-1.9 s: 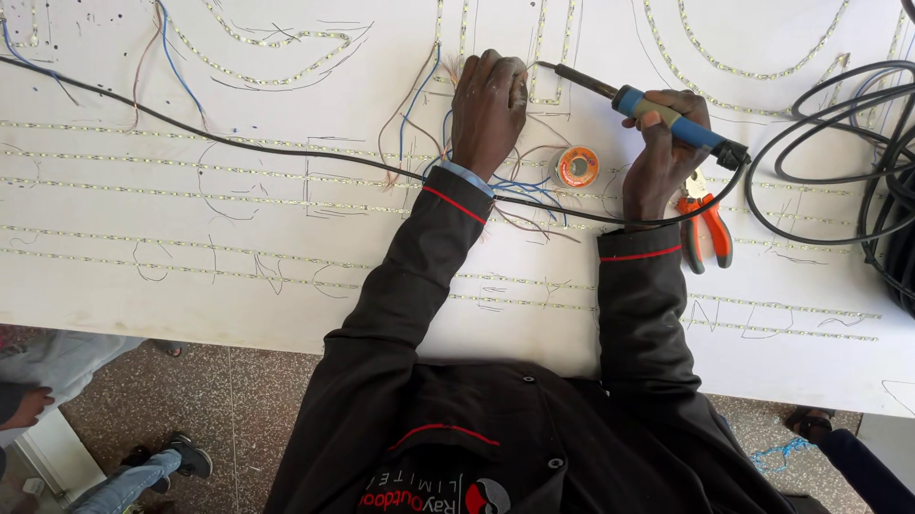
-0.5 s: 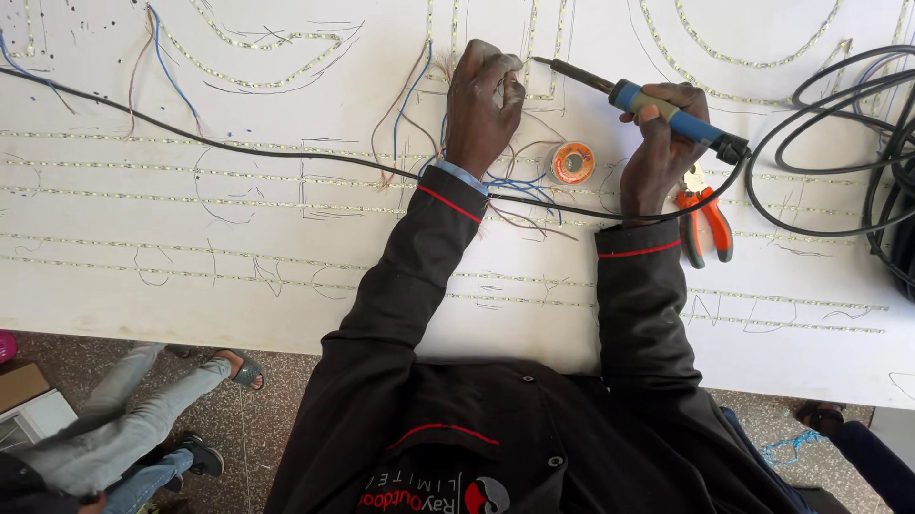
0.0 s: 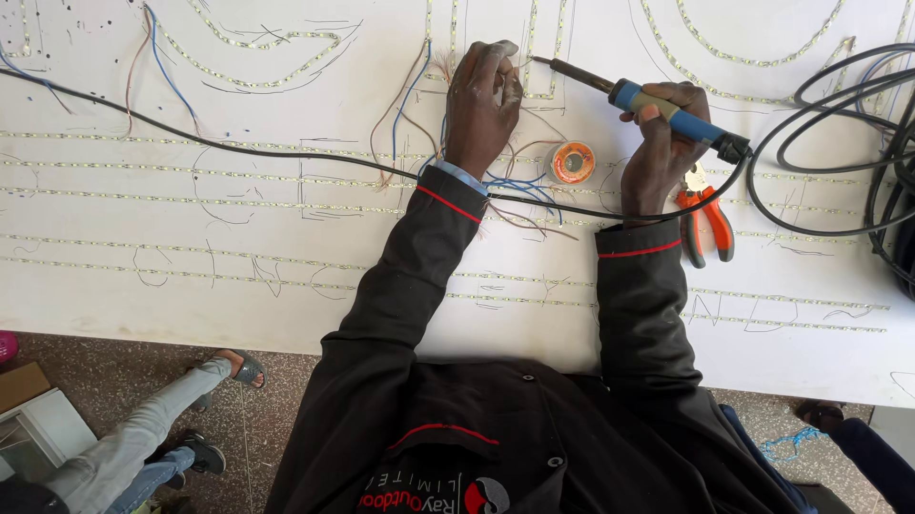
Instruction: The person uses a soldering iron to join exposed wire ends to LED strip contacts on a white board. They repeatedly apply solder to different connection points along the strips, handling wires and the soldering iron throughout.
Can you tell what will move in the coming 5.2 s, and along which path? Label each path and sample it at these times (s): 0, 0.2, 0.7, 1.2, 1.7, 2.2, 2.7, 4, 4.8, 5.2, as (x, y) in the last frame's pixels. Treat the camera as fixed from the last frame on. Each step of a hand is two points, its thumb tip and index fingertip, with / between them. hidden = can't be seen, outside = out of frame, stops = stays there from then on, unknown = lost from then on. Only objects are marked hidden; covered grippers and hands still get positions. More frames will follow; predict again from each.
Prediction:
left hand: (506, 77)/(515, 52) (505, 78)/(514, 51) (506, 73)/(514, 49) (505, 72)/(513, 47) (508, 70)/(512, 44) (503, 80)/(514, 51) (495, 107)/(502, 89) (467, 119)/(470, 108) (469, 119)/(471, 110) (491, 99)/(495, 97)
right hand: (649, 109)/(646, 98) (648, 108)/(644, 97) (647, 109)/(643, 98) (646, 110)/(643, 99) (647, 108)/(645, 97) (660, 104)/(651, 99) (678, 104)/(668, 99) (655, 106)/(648, 96) (653, 106)/(646, 99) (660, 102)/(647, 101)

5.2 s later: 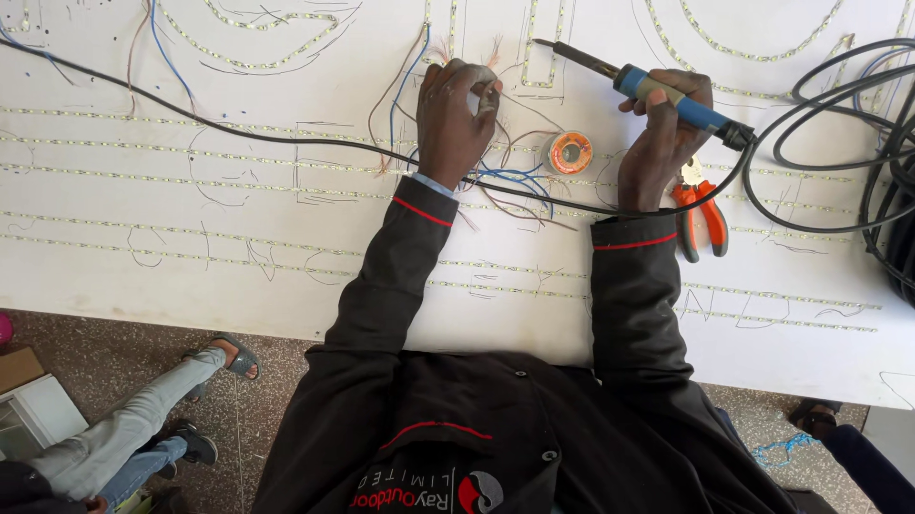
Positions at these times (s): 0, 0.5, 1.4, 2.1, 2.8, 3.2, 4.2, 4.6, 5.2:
blue-handled soldering iron: (643, 89) (640, 88) (638, 89) (640, 88) (637, 92) (633, 91) (693, 73) (688, 67) (555, 128)
orange spool of solder wire: (570, 153) (570, 153) (570, 153) (570, 153) (570, 153) (570, 153) (570, 153) (570, 153) (615, 147)
left hand: (490, 88)/(494, 86) (511, 62)/(499, 76) (511, 54)/(501, 69) (509, 58)/(500, 72) (507, 65)/(498, 76) (507, 66)/(499, 75) (505, 68)/(496, 76) (466, 62)/(464, 65) (412, 123)/(421, 116)
right hand: (658, 92)/(645, 91) (655, 90)/(648, 84) (650, 90)/(646, 86) (652, 92)/(645, 91) (648, 93)/(644, 89) (644, 94)/(640, 88) (716, 91)/(713, 74) (710, 85)/(705, 65) (530, 155)/(542, 130)

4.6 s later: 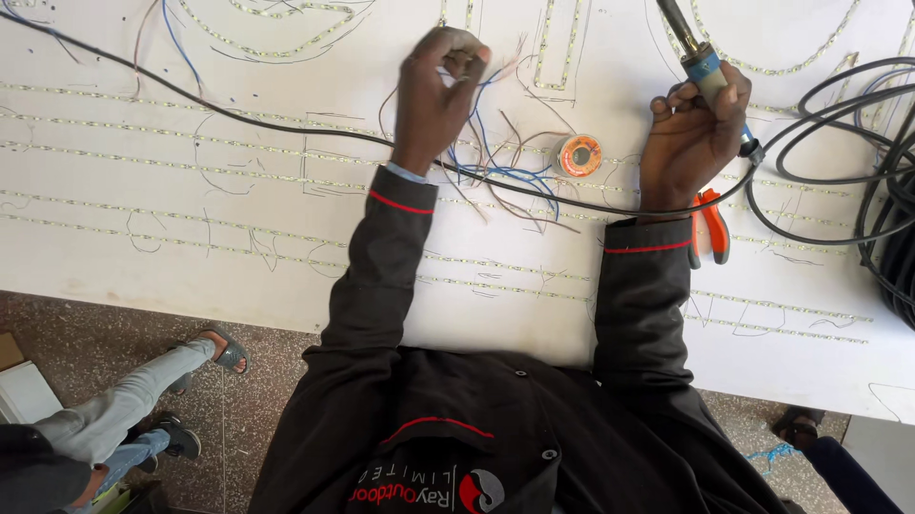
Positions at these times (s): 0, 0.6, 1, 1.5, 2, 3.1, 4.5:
blue-handled soldering iron: (705, 71) (573, 124) (718, 129) (685, 145) (610, 110) (631, 63) (649, 83)
orange spool of solder wire: (579, 156) (626, 150) (662, 146) (711, 140) (705, 146) stops
short brown wire: hidden hidden hidden hidden (535, 168) (558, 108) (541, 48)
bunch of short blue and brown wires: (497, 170) (497, 170) (497, 170) (535, 170) stops
left hand: (487, 54)/(484, 57) (427, 115)/(436, 107) (471, 136)/(471, 139) (521, 147)/(515, 145) (521, 171)/(525, 170) (547, 110)/(553, 105) (532, 56)/(528, 59)
right hand: (726, 90)/(722, 70) (547, 151)/(559, 126) (666, 148)/(685, 130) (644, 170)/(649, 148) (551, 143)/(582, 136) (578, 98)/(612, 91) (670, 78)/(657, 83)

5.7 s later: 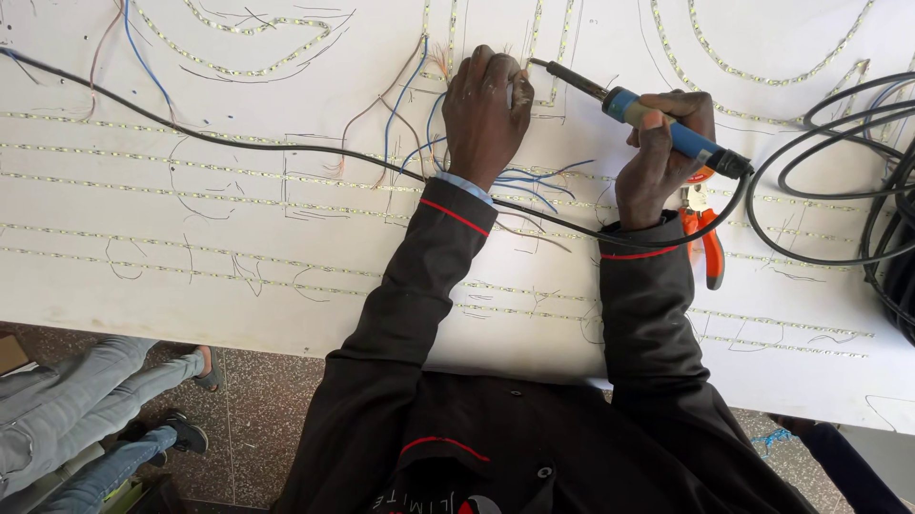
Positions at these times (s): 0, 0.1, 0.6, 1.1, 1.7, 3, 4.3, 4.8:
blue-handled soldering iron: (635, 113) (635, 112) (637, 112) (636, 113) (640, 111) (647, 108) (696, 149) (679, 137)
short brown wire: (525, 71) (525, 71) (526, 71) (526, 72) (526, 70) (502, 97) hidden (498, 130)
bunch of short blue and brown wires: (526, 181) (526, 181) (526, 181) (526, 181) (526, 181) (526, 181) (524, 171) (456, 206)
left hand: (516, 76)/(511, 81) (516, 75)/(511, 80) (514, 78)/(510, 81) (515, 81)/(512, 83) (512, 82)/(509, 83) (464, 138)/(474, 120) (528, 130)/(531, 135) (474, 107)/(472, 110)
right hand: (656, 110)/(643, 111) (655, 110)/(643, 111) (663, 112)/(648, 112) (658, 111)/(646, 114) (664, 110)/(648, 108) (675, 113)/(661, 107) (706, 178)/(711, 149) (690, 164)/(694, 136)

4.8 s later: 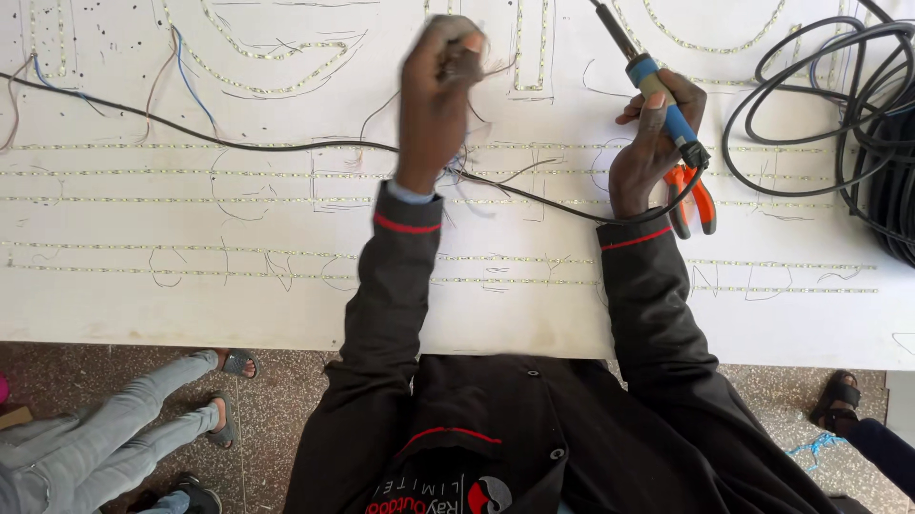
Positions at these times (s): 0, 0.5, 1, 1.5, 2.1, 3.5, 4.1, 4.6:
blue-handled soldering iron: (648, 79) (636, 34) (627, 35) (621, 69) stops
bunch of short blue and brown wires: (465, 168) (453, 130) stops
left hand: (475, 50)/(474, 57) (510, 84)/(513, 84) (523, 76)/(520, 81) (516, 72)/(514, 78) stops
right hand: (660, 97)/(661, 78) (648, 48)/(647, 34) (645, 44)/(638, 35) (642, 62)/(630, 72) (634, 63)/(622, 74) stops

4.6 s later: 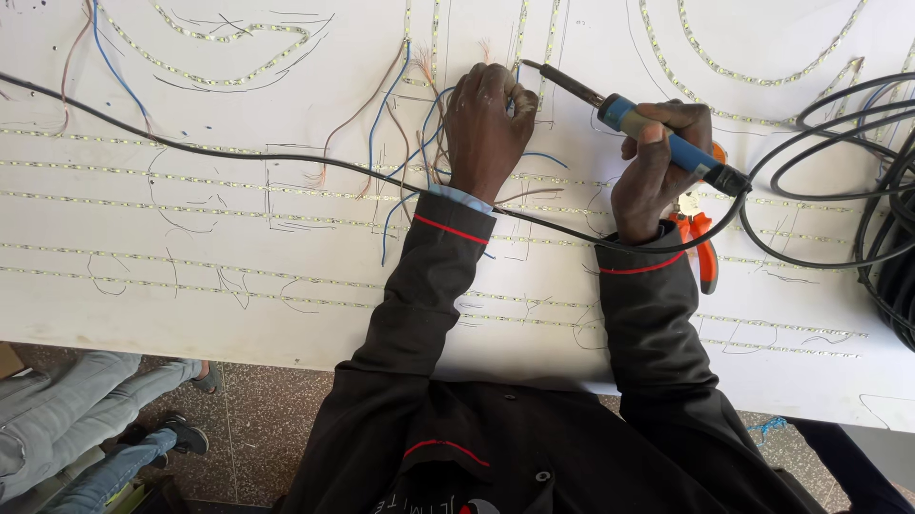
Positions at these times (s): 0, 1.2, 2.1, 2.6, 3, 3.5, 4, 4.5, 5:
blue-handled soldering iron: (632, 121) (638, 122) (654, 94) (646, 218) (651, 222) (689, 190) (672, 259) (640, 335) (564, 307)
bunch of short blue and brown wires: (429, 156) (429, 156) (429, 156) (429, 156) (468, 173) (473, 179) (533, 287) (525, 253) (519, 192)
left hand: (513, 96)/(507, 102) (518, 100)/(510, 105) (514, 93)/(506, 101) (462, 113)/(455, 106) (464, 181)/(442, 125) (438, 198)/(443, 199) (520, 298)/(523, 304) (504, 218)/(493, 187) (485, 205)/(482, 186)
right hand: (657, 121)/(642, 119) (666, 124)/(648, 120) (679, 116)/(672, 79) (621, 236)/(624, 222) (615, 248)/(623, 224) (638, 216)/(661, 199) (650, 284)/(639, 274) (585, 355)/(600, 343) (524, 336)/(538, 316)

